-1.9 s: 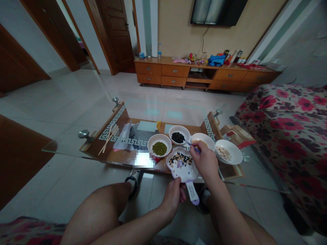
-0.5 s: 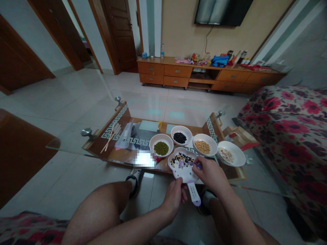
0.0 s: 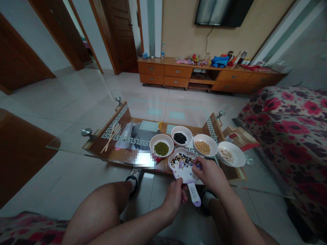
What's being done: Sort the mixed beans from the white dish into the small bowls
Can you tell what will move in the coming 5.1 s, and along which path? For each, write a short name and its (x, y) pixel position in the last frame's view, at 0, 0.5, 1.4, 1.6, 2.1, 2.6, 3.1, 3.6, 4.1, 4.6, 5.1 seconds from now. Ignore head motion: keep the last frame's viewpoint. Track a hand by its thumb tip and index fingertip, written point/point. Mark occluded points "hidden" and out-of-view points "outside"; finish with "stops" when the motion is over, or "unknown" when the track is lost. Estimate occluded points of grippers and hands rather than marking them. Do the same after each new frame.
purple tweezers: (196, 165) (195, 152) (195, 160) (194, 163) (194, 166) (194, 165) (193, 163) (192, 146) (193, 149) (198, 166) (197, 168)
right hand: (195, 165)/(195, 166) (194, 154)/(194, 154) (193, 159)/(194, 160) (194, 164)/(194, 164) (194, 167)/(194, 167) (194, 167)/(193, 167) (193, 164)/(193, 165) (191, 147)/(192, 147) (191, 150)/(192, 150) (197, 166)/(199, 167) (198, 169)/(198, 170)

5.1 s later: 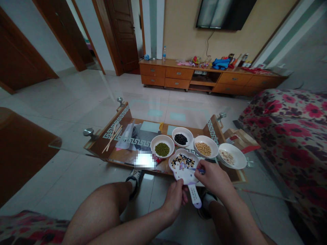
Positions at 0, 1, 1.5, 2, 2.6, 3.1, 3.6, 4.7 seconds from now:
purple tweezers: (197, 169) (198, 164) (193, 149) (194, 152) (186, 163) stops
right hand: (198, 170)/(199, 171) (197, 165)/(197, 166) (192, 149)/(193, 150) (193, 152)/(194, 153) (185, 163)/(185, 164) stops

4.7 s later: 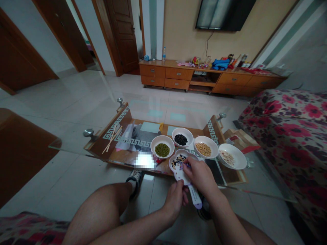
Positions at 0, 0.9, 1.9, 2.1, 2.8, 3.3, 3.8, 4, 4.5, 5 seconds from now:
purple tweezers: (185, 164) (207, 156) (184, 165) (184, 165) (184, 164) (194, 159) (214, 155) (214, 155) (194, 164) (194, 165)
right hand: (185, 164)/(184, 165) (205, 154)/(207, 154) (184, 166)/(183, 166) (184, 166)/(183, 166) (183, 166)/(182, 166) (193, 159)/(193, 159) (213, 154)/(213, 154) (212, 154)/(213, 153) (193, 164)/(193, 165) (194, 165)/(193, 166)

